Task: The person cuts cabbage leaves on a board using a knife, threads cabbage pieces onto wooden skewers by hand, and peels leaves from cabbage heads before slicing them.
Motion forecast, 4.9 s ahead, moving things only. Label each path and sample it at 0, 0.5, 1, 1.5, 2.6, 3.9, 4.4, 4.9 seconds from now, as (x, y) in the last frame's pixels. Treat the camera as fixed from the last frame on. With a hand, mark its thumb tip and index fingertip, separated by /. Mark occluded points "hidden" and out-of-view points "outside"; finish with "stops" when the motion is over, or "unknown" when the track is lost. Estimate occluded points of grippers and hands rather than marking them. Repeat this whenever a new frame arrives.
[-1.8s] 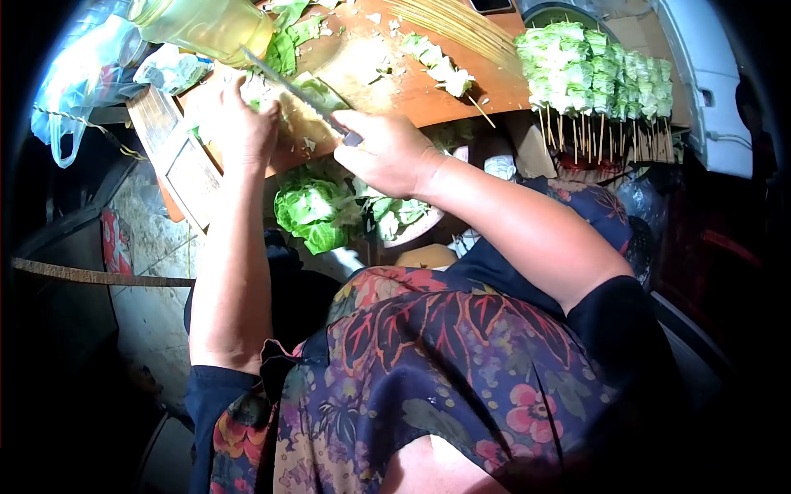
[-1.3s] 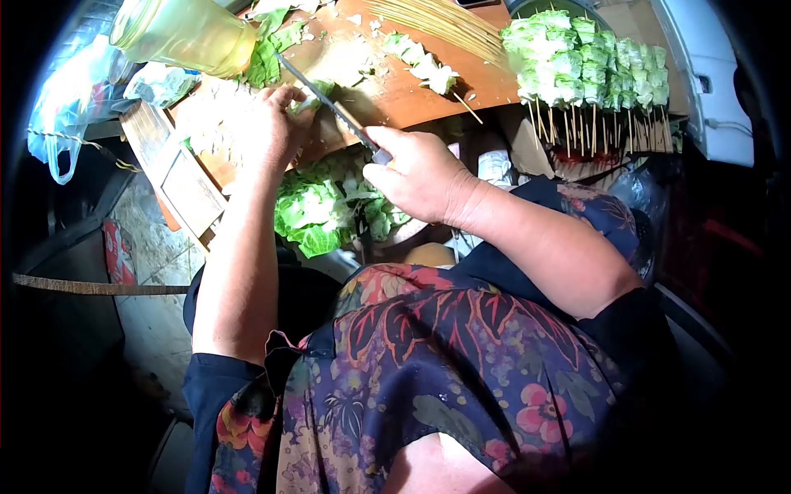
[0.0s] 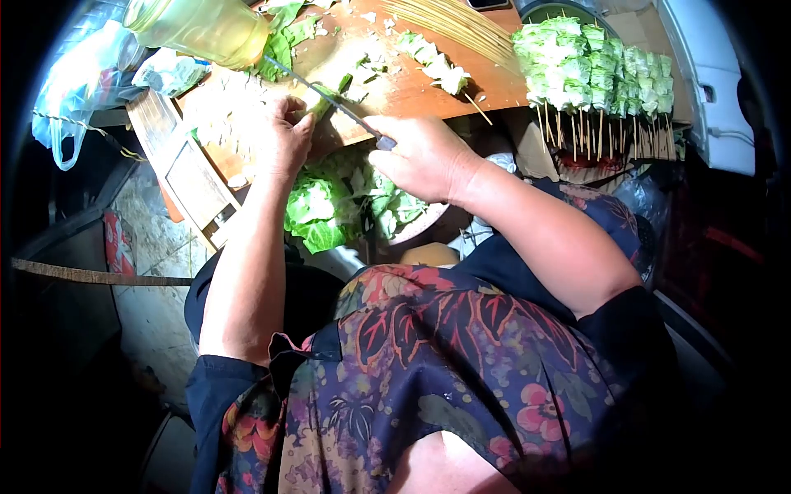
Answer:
cleaver with wooden handle: (321, 95) (314, 111) (311, 108) (328, 115) (387, 186) stops
wooden skewer for cabbage: (440, 68) (440, 68) (440, 68) (440, 68) (450, 67) (371, 219) (349, 221) (390, 204)
cut strip of cabbage: (316, 106) (308, 114) (303, 122) (310, 128) (323, 204) (286, 226) (278, 227) hidden
left hand: (312, 116)/(302, 108) (310, 117)/(303, 110) (299, 116)/(294, 108) (312, 118)/(302, 125) (301, 189)/(294, 175) (281, 198)/(266, 178) (291, 200)/(270, 173) (255, 178)/(230, 164)
right hand: (381, 156)/(368, 128) (375, 159)/(363, 141) (371, 152)/(358, 142) (402, 165)/(377, 145) (475, 110)/(476, 99) (438, 278)/(430, 265) (417, 277)/(415, 270) (446, 245)/(432, 250)

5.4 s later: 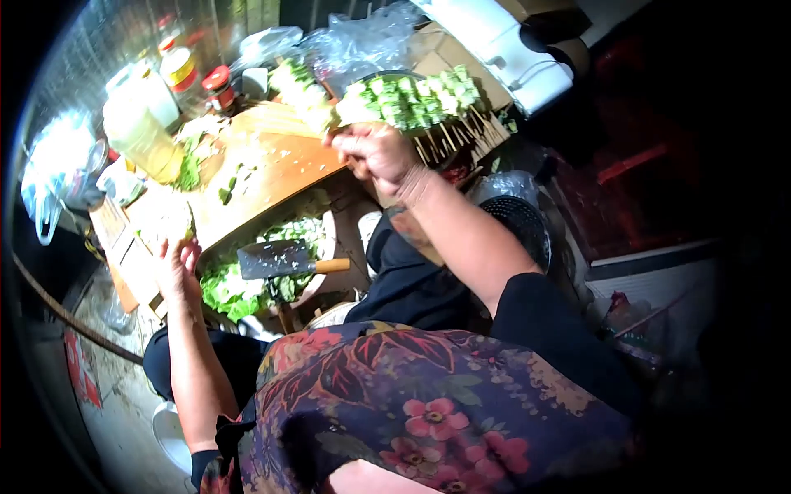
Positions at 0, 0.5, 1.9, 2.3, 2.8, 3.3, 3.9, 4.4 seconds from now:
wooden skewer for cabbage: (304, 96) (426, 100) (413, 101) stops
wooden skewer for cabbage: hidden hidden hidden (277, 124) (215, 210) (214, 230) (217, 206) (214, 184)
small cabbage piece: hidden hidden (210, 209) (215, 204) (182, 207) (174, 216) (220, 205) (219, 188)
left hand: (181, 238)/(173, 231) (190, 244)/(183, 238) (213, 213)/(205, 202) (217, 210)/(208, 198) (183, 213)/(176, 210) (176, 220)/(167, 212) (226, 213)/(215, 196) (219, 199)/(211, 183)
right hand: (337, 141)/(330, 145) (431, 124)/(431, 127) (315, 134)/(315, 134) (306, 134)/(309, 132) (254, 218)/(257, 211) (248, 243)/(252, 239) (223, 212)/(228, 221) (230, 197)/(239, 203)

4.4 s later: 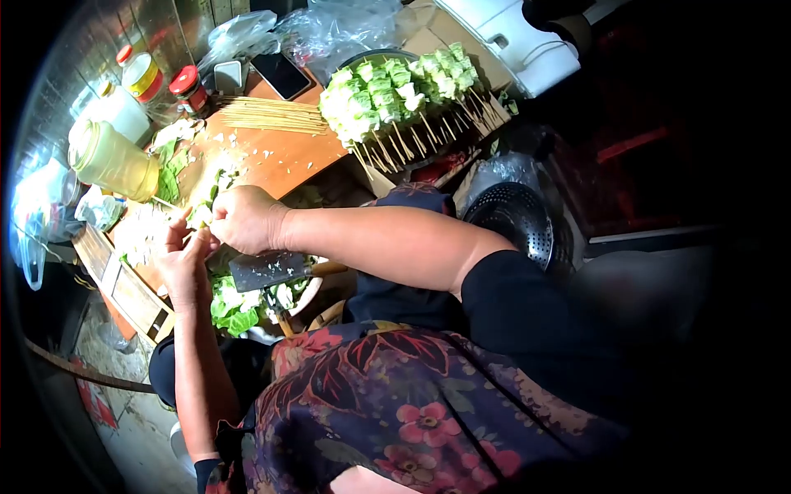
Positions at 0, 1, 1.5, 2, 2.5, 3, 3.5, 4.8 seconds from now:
wooden skewer for cabbage: (194, 212) (191, 179) (188, 167) (192, 199) (181, 217) (178, 212) (186, 191) (197, 144)
small cabbage piece: (200, 215) (197, 178) hidden hidden hidden hidden hidden hidden
left hand: (202, 228)/(190, 209) (189, 203)/(182, 201) (201, 207)/(197, 216) (155, 202)/(156, 204) (132, 213)/(132, 215) (135, 197)/(128, 194) (161, 196)/(167, 179) (215, 180)/(206, 176)
right hand: (213, 227)/(224, 230) (206, 160)/(213, 168) (203, 171)/(209, 173) (206, 197)/(214, 201) (200, 222)/(208, 226) (202, 225)/(207, 228) (203, 197)/(211, 205) (221, 154)/(218, 163)

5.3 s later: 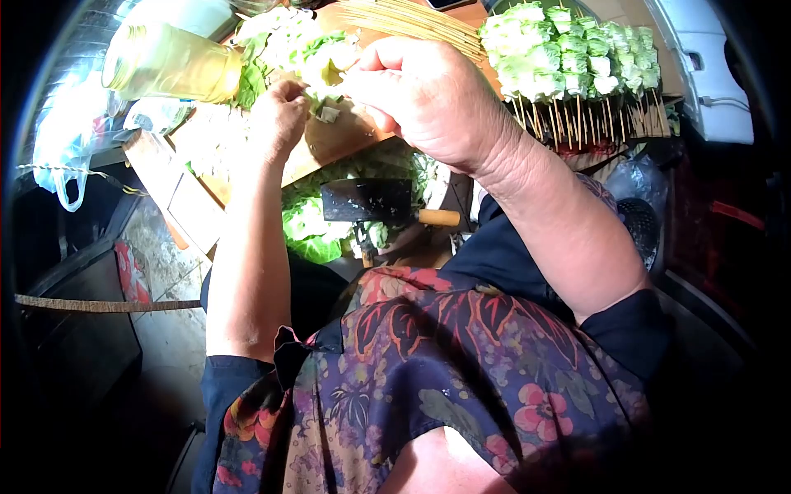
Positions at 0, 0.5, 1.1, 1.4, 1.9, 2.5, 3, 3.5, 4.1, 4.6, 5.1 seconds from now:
wooden skewer for cabbage: (314, 62) (306, 71) (314, 68) (309, 74) (312, 72) (308, 78) (282, 123) (280, 134) (292, 113) (326, 86) (388, 73)
left hand: (301, 99)/(302, 89) (333, 110)/(334, 98) (314, 105)/(311, 107) (297, 98)/(297, 97) (302, 91)/(297, 88) (303, 89)/(305, 89) (210, 102)/(214, 95) (196, 116)/(186, 105) (241, 112)/(250, 85) (229, 123)/(215, 101) (232, 160)/(222, 146)
right hand: (350, 80)/(353, 97) (342, 92)/(344, 102) (354, 93)/(363, 107) (346, 94)/(348, 104) (348, 100)/(357, 115) (350, 106)/(358, 116) (331, 152)/(339, 156) (316, 170)/(320, 172) (332, 149)/(334, 151) (364, 112)/(372, 117) (404, 140)/(398, 121)

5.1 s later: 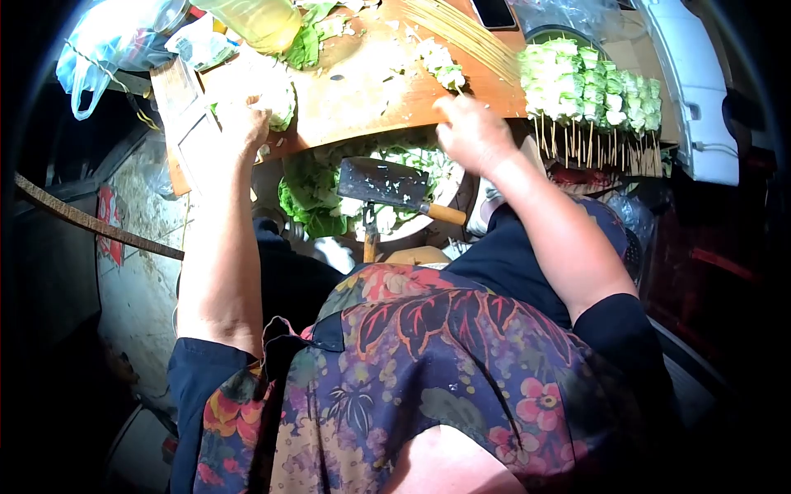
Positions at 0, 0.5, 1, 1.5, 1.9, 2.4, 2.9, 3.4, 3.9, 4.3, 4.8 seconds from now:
cleaver with wooden handle: (391, 185) (388, 185) (381, 178) (365, 95) (330, 105) (322, 98) (316, 89) (330, 106) (324, 114) (332, 113) (327, 126)
pale cabbage wedge: (257, 94) (268, 98) (287, 98) (292, 99) (285, 99) (282, 101) (241, 93) stops
left hand: (262, 112)/(255, 98) (274, 109)/(277, 94) (300, 102)/(281, 114) (305, 103)/(293, 91) (303, 100)/(296, 95) (310, 99)/(301, 94) (300, 98)/(296, 96) (309, 114)/(301, 125) (318, 116)/(305, 125) (316, 125)/(310, 128) (313, 123)/(309, 130)
right hand: (446, 126)/(442, 109) (442, 229)/(426, 218) (438, 230)/(432, 216) (411, 159)/(408, 135) (391, 168)/(384, 135) (387, 152)/(377, 132) (369, 136)/(364, 120) (384, 167)/(381, 141) (388, 173)/(385, 158) (381, 170)/(382, 150) (381, 188)/(380, 165)

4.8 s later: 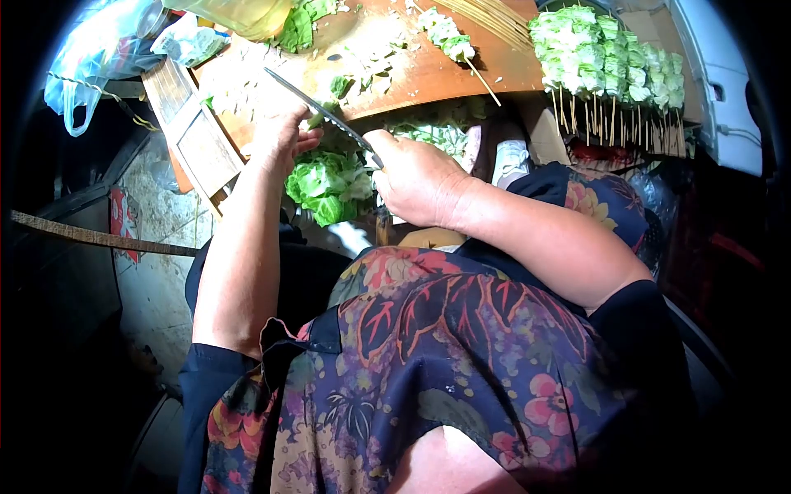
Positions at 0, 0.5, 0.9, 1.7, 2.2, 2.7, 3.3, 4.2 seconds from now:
cleaver with wooden handle: (321, 111) (321, 111) (324, 113) (374, 176) stops
wooden skewer for cabbage: (450, 38) (450, 38) (450, 38) (450, 38) (448, 37) (370, 60) (342, 83) (361, 71)
cut strip of cabbage: (318, 117) (313, 121) (310, 121) (276, 33) (287, 27) (265, 35) (242, 34) hidden
left hand: (310, 108)/(307, 115) (308, 107)/(308, 112) (306, 108)/(305, 115) (256, 32)/(268, 34) (278, 30)/(282, 29) (268, 38)/(255, 30) (252, 37)/(235, 26) (280, 56)/(277, 47)
right hand: (383, 174)/(381, 148) (381, 162)/(381, 148) (376, 157)/(375, 144) (424, 163)/(419, 151) (466, 56)/(485, 61) (434, 108)/(434, 102) (398, 129)/(403, 131) (411, 102)/(421, 114)

